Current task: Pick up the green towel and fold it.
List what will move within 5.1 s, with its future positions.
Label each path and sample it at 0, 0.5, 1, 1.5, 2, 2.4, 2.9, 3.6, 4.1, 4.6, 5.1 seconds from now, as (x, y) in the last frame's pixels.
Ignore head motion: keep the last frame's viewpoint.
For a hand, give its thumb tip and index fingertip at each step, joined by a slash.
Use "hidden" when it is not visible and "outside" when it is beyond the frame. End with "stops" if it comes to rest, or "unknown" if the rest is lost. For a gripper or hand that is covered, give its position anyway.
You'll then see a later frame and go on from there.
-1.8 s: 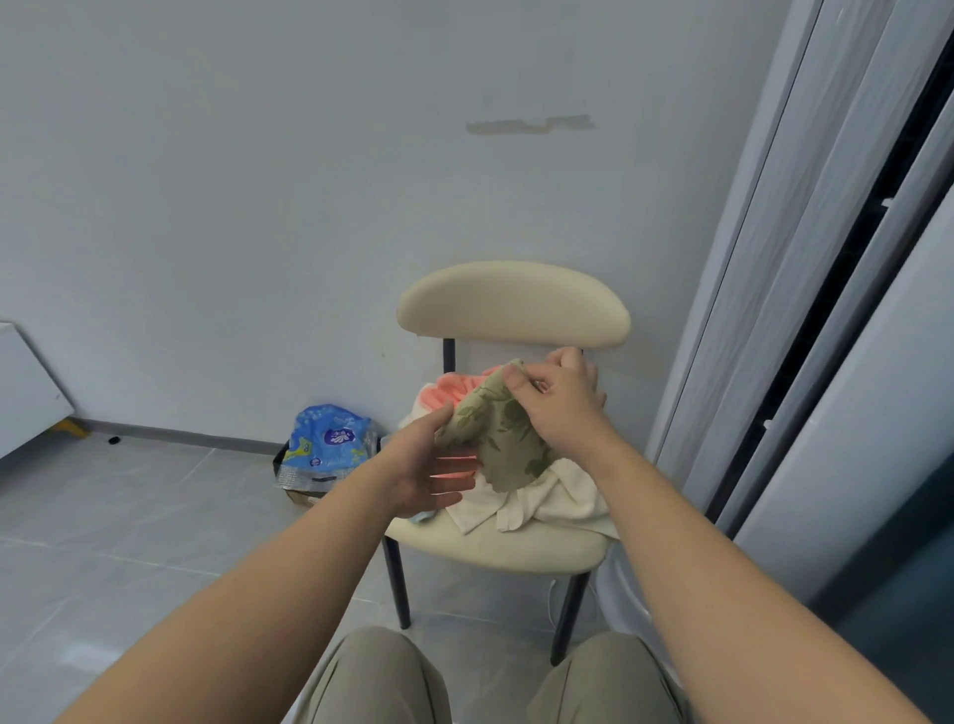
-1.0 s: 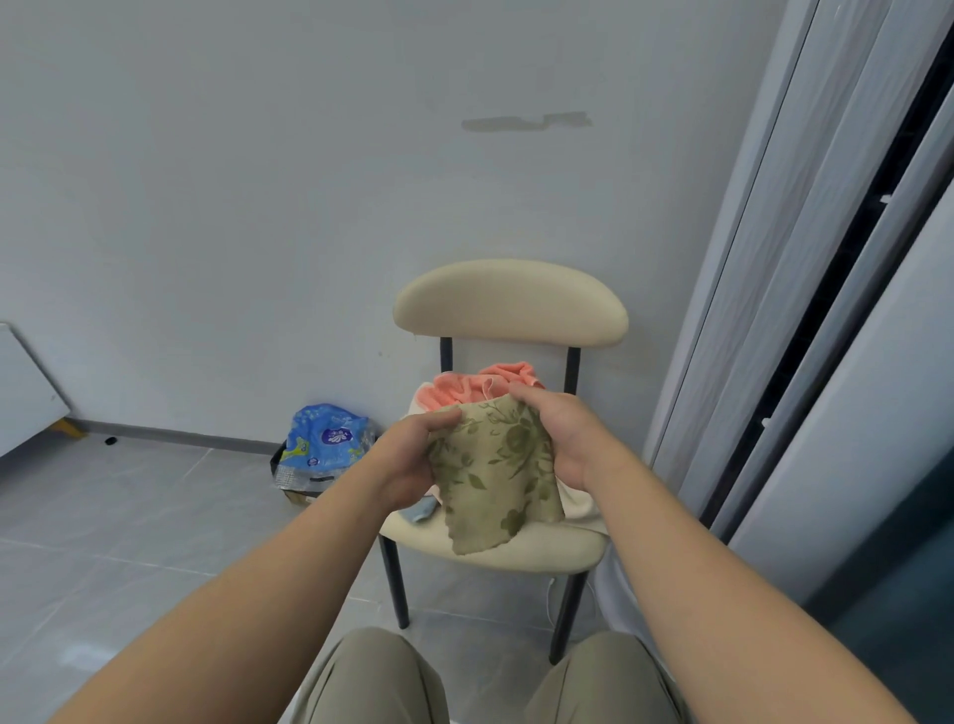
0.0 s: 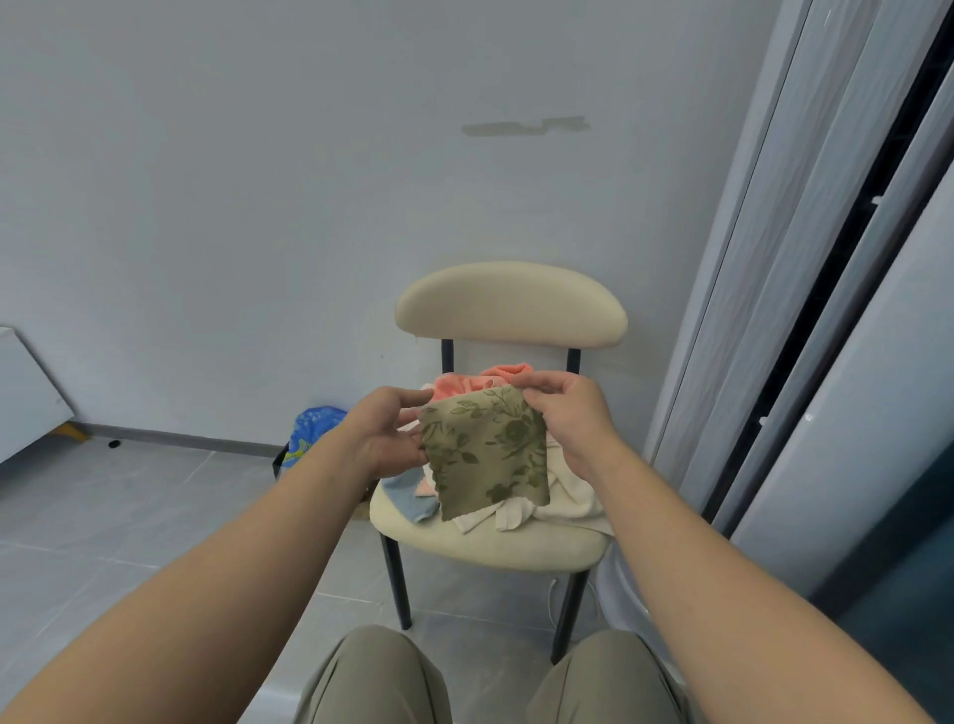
green floral towel: (484, 451) (486, 449) (491, 476) (457, 460) (455, 462) (460, 468) (469, 465) (485, 455) (492, 471) (493, 457) (498, 456)
left hand: (438, 409)/(439, 412) (447, 432)/(446, 403) (491, 446)/(484, 427) (457, 420)/(465, 422) (445, 431)/(470, 421) (456, 425)/(472, 420) (463, 387)/(449, 424) (452, 410)/(458, 423) (478, 449)/(443, 390) (493, 485)/(468, 403) (469, 469)/(476, 395)
right hand: (523, 390)/(510, 383) (512, 407)/(511, 383) (492, 419)/(488, 412) (498, 449)/(500, 427) (502, 439)/(496, 453) (505, 450)/(531, 465) (509, 414)/(514, 416) (521, 400)/(523, 397) (523, 420)/(530, 421) (493, 438)/(505, 413) (507, 450)/(518, 421)

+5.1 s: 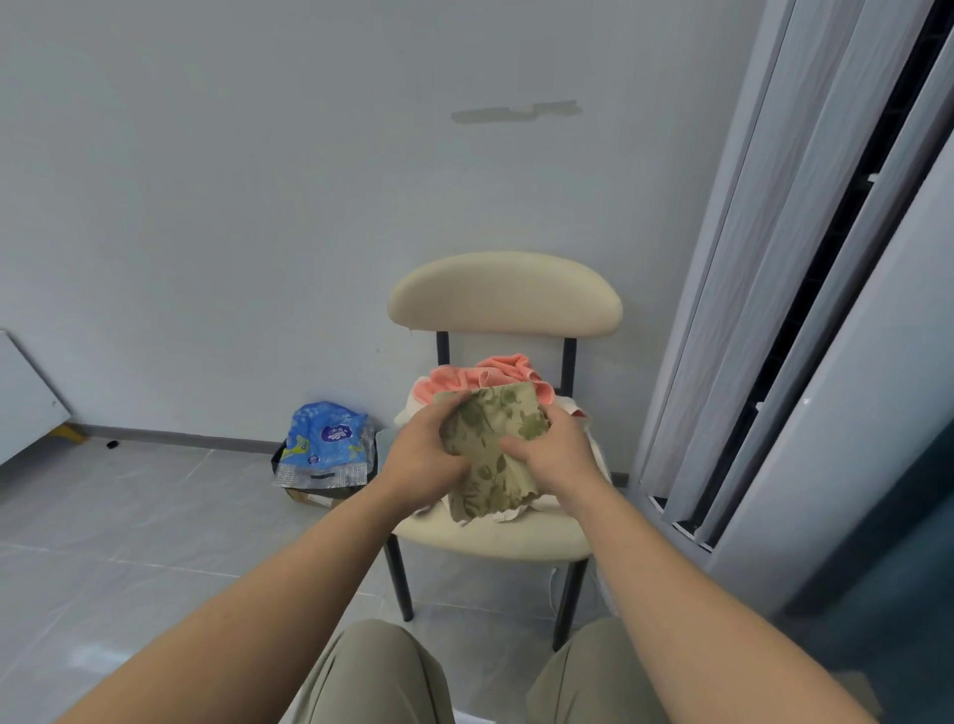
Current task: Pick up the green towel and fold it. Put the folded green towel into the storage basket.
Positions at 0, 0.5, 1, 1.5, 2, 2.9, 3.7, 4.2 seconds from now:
green floral towel: (492, 448) (489, 481) (476, 459) (483, 396) (474, 429) (330, 233) outside outside
left hand: (463, 462)/(469, 387) (474, 463)/(481, 468) (461, 443)/(471, 449) (417, 399)/(444, 390) (429, 404)/(435, 427) (289, 265)/(300, 262) outside outside
right hand: (501, 442)/(511, 412) (498, 456)/(491, 420) (495, 455)/(483, 460) (539, 400)/(524, 374) (542, 419)/(520, 416) (375, 256)/(376, 254) outside outside

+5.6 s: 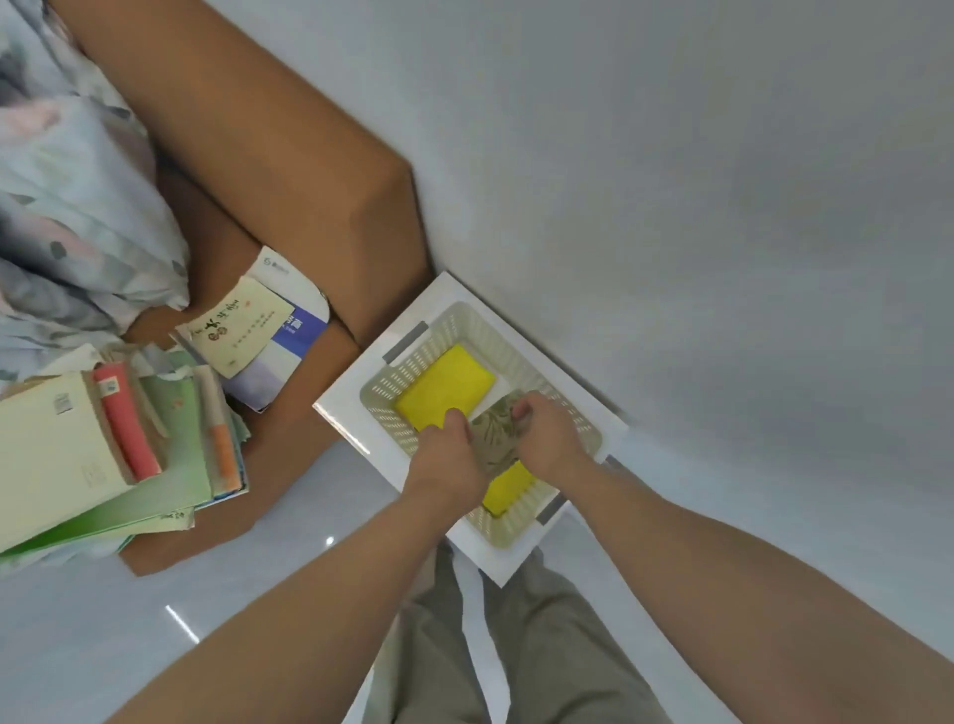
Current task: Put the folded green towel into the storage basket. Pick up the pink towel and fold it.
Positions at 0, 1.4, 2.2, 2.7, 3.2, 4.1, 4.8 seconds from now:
green floral towel: (496, 433) (479, 422) (428, 606) hidden hidden hidden hidden
left hand: (476, 464)/(465, 442) (458, 457)/(462, 451) (663, 553)/(549, 564) unknown
right hand: (523, 436)/(514, 421) (487, 425)/(484, 401) (938, 627)/(845, 585) unknown

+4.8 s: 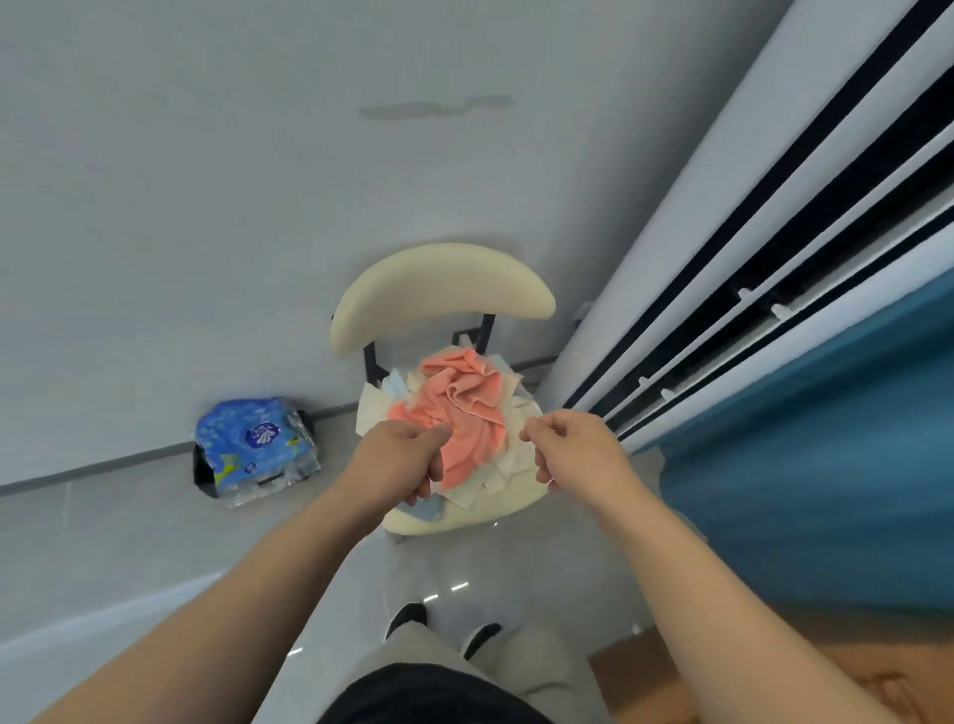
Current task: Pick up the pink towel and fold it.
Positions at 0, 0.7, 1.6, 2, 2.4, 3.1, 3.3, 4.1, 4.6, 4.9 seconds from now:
pink towel: (455, 411) (455, 411) (455, 411) (455, 411) (453, 408) (488, 397) (508, 411) (504, 430) (498, 436) (507, 433)
left hand: (447, 424)/(435, 473) (519, 446)/(530, 473) (542, 522)/(537, 532) (522, 502)/(517, 492) (505, 491)/(499, 479) (521, 457)/(511, 434) (548, 439)/(504, 415) (518, 399)/(513, 390) (463, 442)/(462, 417) (478, 435)/(488, 429)
right hand: (533, 422)/(526, 442) (549, 411)/(557, 420) (571, 479)/(558, 478) (521, 452)/(504, 438) (509, 432)/(501, 428) (544, 385)/(529, 373) (547, 382)/(536, 368) (579, 383)/(575, 384) (573, 390)/(577, 389) (577, 382)/(582, 383)

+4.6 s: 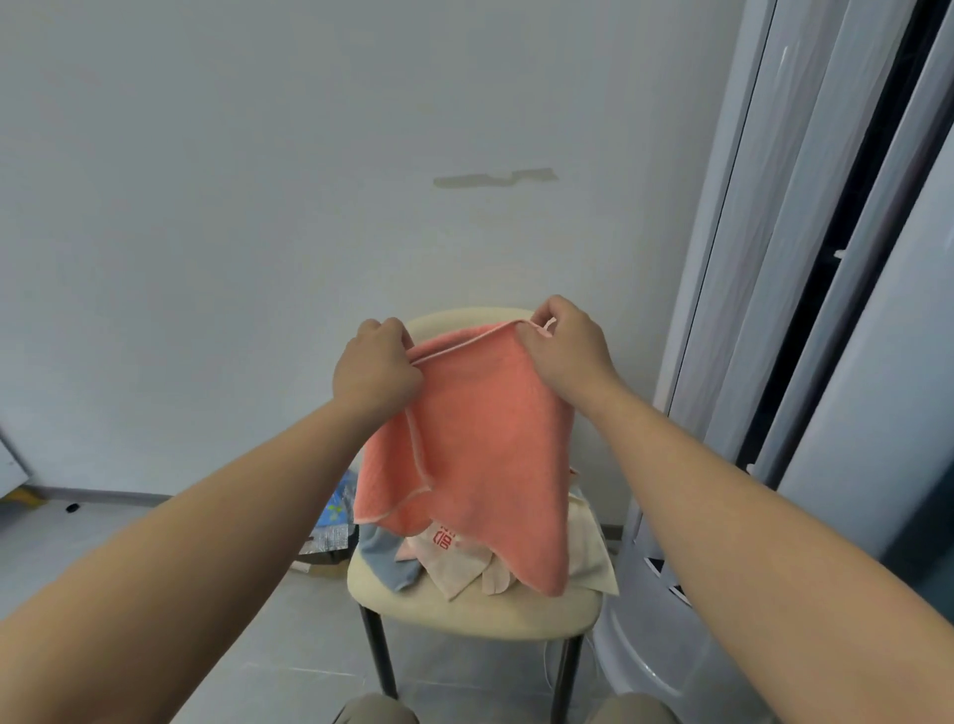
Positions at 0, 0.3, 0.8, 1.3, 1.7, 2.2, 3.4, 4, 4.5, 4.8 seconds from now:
pink towel: (477, 448) (488, 446) (482, 447) (494, 449) (482, 440) (481, 480) (456, 526) (467, 538) (462, 552) (475, 563)
left hand: (395, 370)/(406, 348) (415, 368)/(428, 367) (379, 387)/(397, 379) (393, 407)/(406, 392) (440, 419)/(469, 429) (465, 438)/(455, 447) (423, 440)/(454, 440) (450, 450)/(473, 435) (446, 453)/(458, 453) (449, 454)/(455, 444)
right hand: (525, 324)/(535, 331) (534, 319)/(548, 334) (565, 305)/(567, 343) (552, 302)/(561, 298) (523, 342)/(482, 313) (505, 344)/(527, 361) (529, 448)/(526, 459) (487, 450)/(490, 432) (475, 451)/(490, 445) (463, 457)/(482, 452)

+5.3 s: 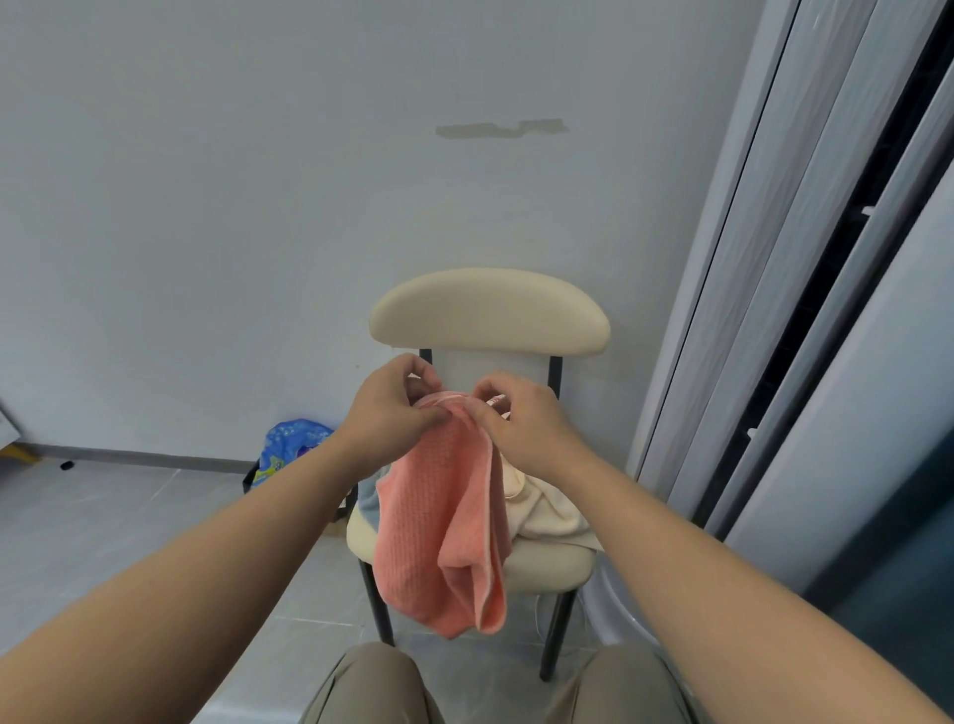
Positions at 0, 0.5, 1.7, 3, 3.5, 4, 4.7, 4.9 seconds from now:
pink towel: (444, 517) (459, 520) (470, 525) (503, 481) (507, 477) (493, 454) (475, 522) (476, 513)
left hand: (447, 412)/(435, 389) (444, 422)/(437, 393) (472, 430)/(456, 417) (475, 436)/(459, 460) (425, 444)/(413, 457) (382, 407)/(376, 418) (350, 422)/(330, 422) (343, 414)/(346, 406)
right hand: (465, 399)/(473, 406) (474, 403)/(479, 406) (481, 389)/(482, 392) (522, 330)/(518, 333) (565, 328)/(561, 330) (636, 346)/(632, 351) (648, 402)/(647, 404) (645, 395)/(643, 399)

